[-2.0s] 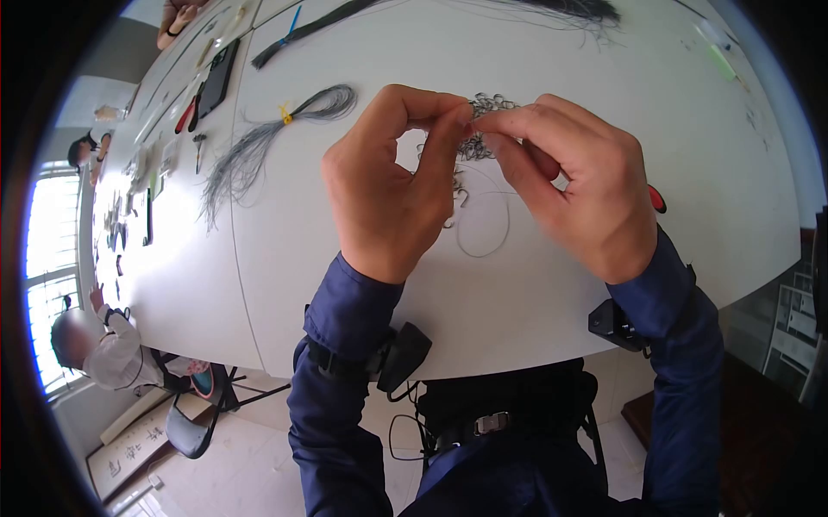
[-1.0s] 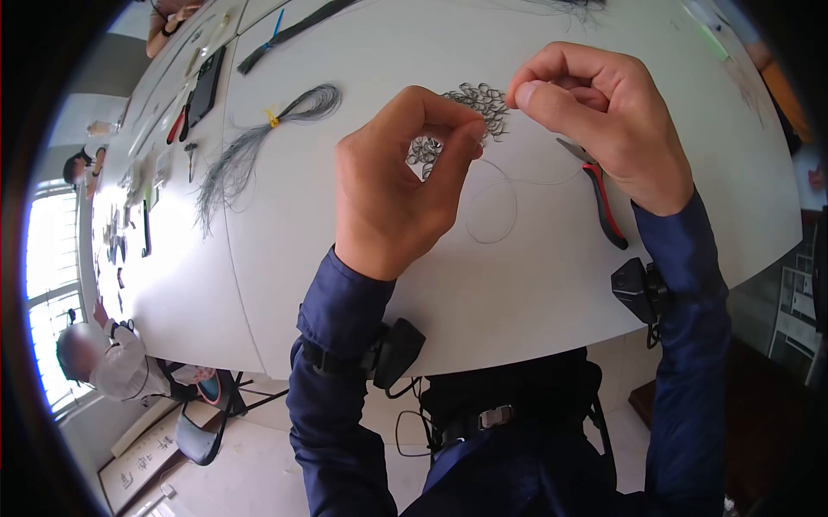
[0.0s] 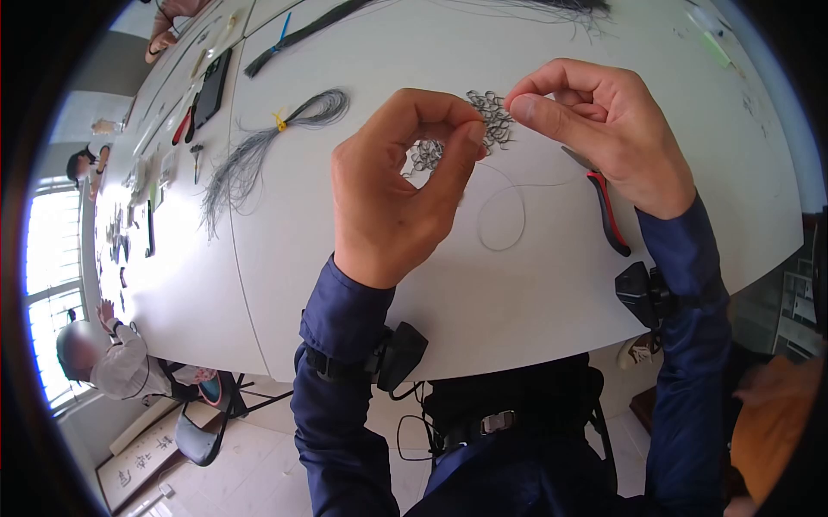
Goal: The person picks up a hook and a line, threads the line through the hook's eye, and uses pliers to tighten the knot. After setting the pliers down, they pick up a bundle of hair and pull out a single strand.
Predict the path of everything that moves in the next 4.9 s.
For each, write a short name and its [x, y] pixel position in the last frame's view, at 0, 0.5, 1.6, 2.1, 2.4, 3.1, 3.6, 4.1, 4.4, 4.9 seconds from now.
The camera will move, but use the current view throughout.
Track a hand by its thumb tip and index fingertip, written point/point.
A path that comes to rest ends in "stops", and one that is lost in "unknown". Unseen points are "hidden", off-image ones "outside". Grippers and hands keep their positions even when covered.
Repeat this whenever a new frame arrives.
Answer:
small metal fishing hook: [485, 124] [479, 120] [514, 150] [496, 134] [486, 127] [469, 119] [495, 136] [516, 152] [524, 156] [515, 148]
thin gray fishing line strand: [524, 208] [524, 211] [530, 215] [524, 222] [522, 225] [520, 224] [521, 225] [534, 223] stops
left hand: [472, 134]/[470, 122] [467, 131]/[459, 118] [495, 163]/[489, 145] [471, 142]/[468, 130] [467, 132]/[458, 123] [455, 114]/[444, 110] [466, 129]/[467, 126] [493, 156]/[492, 150] [497, 166]/[497, 158] [500, 163]/[500, 155]
right hand: [516, 108]/[512, 106] [505, 135]/[507, 135] [516, 118]/[507, 118] [510, 137]/[509, 146] [505, 145]/[505, 146] [501, 138]/[497, 124] [521, 145]/[515, 136] [533, 142]/[537, 145] [539, 143]/[543, 151] [524, 155]/[516, 161]

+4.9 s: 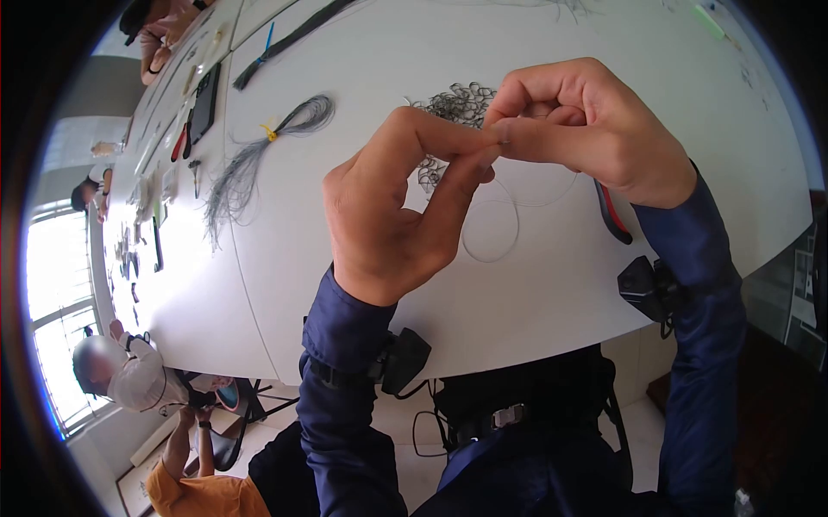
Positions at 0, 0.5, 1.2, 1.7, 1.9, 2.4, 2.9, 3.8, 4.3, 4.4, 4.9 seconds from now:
small metal fishing hook: [493, 138] [484, 131] [450, 112] [495, 144] [486, 134] [463, 110] [461, 115] [476, 131] [484, 138] stops
thin gray fishing line strand: [517, 217] [520, 212] [517, 219] [528, 223] [525, 225] [519, 227] [520, 229] [533, 230] [539, 231] [540, 231] [547, 233]
left hand: [476, 155]/[472, 147] [461, 140]/[457, 139] [440, 125]/[433, 121] [476, 155]/[464, 149] [464, 140]/[452, 135] [452, 124]/[443, 114] [448, 123]/[441, 117] [465, 139]/[458, 133] [468, 150]/[463, 145] [462, 142]/[457, 137] [468, 148]/[463, 140]
right hand: [496, 145]/[493, 152] [495, 105]/[495, 105] [484, 145]/[486, 131] [487, 127]/[480, 136] [480, 145]/[477, 151] [476, 108]/[468, 121] [473, 107]/[471, 119] [478, 119]/[483, 123] [481, 111]/[487, 112] [477, 118]/[486, 121] [482, 119]/[489, 122]

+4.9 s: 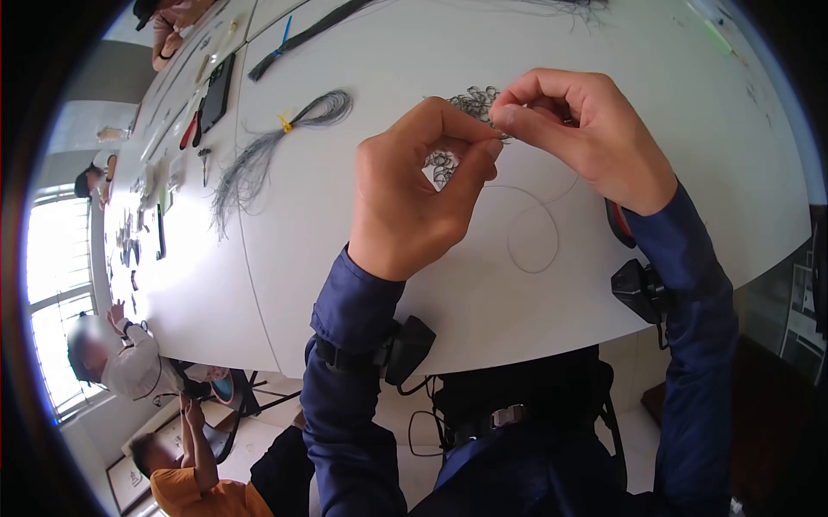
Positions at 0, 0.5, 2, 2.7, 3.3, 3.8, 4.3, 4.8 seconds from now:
small metal fishing hook: [503, 138] [503, 140] hidden hidden [419, 147] [426, 153] [432, 160] hidden
thin gray fishing line strand: [558, 231] [561, 230] [558, 235] [474, 91] [521, 230] [553, 224] stops
left hand: [488, 149]/[483, 141] [490, 148]/[483, 145] [445, 104]/[447, 96] [405, 106]/[423, 107] [414, 107]/[431, 106] [433, 108]/[446, 110] [428, 109]/[450, 114] [442, 108]/[456, 124]
right hand: [502, 122]/[507, 126] [498, 124]/[505, 126] [464, 155]/[454, 117] [499, 95]/[495, 149] [475, 131]/[474, 98] [456, 119]/[452, 131] [474, 116]/[480, 127] [476, 111]/[478, 128]

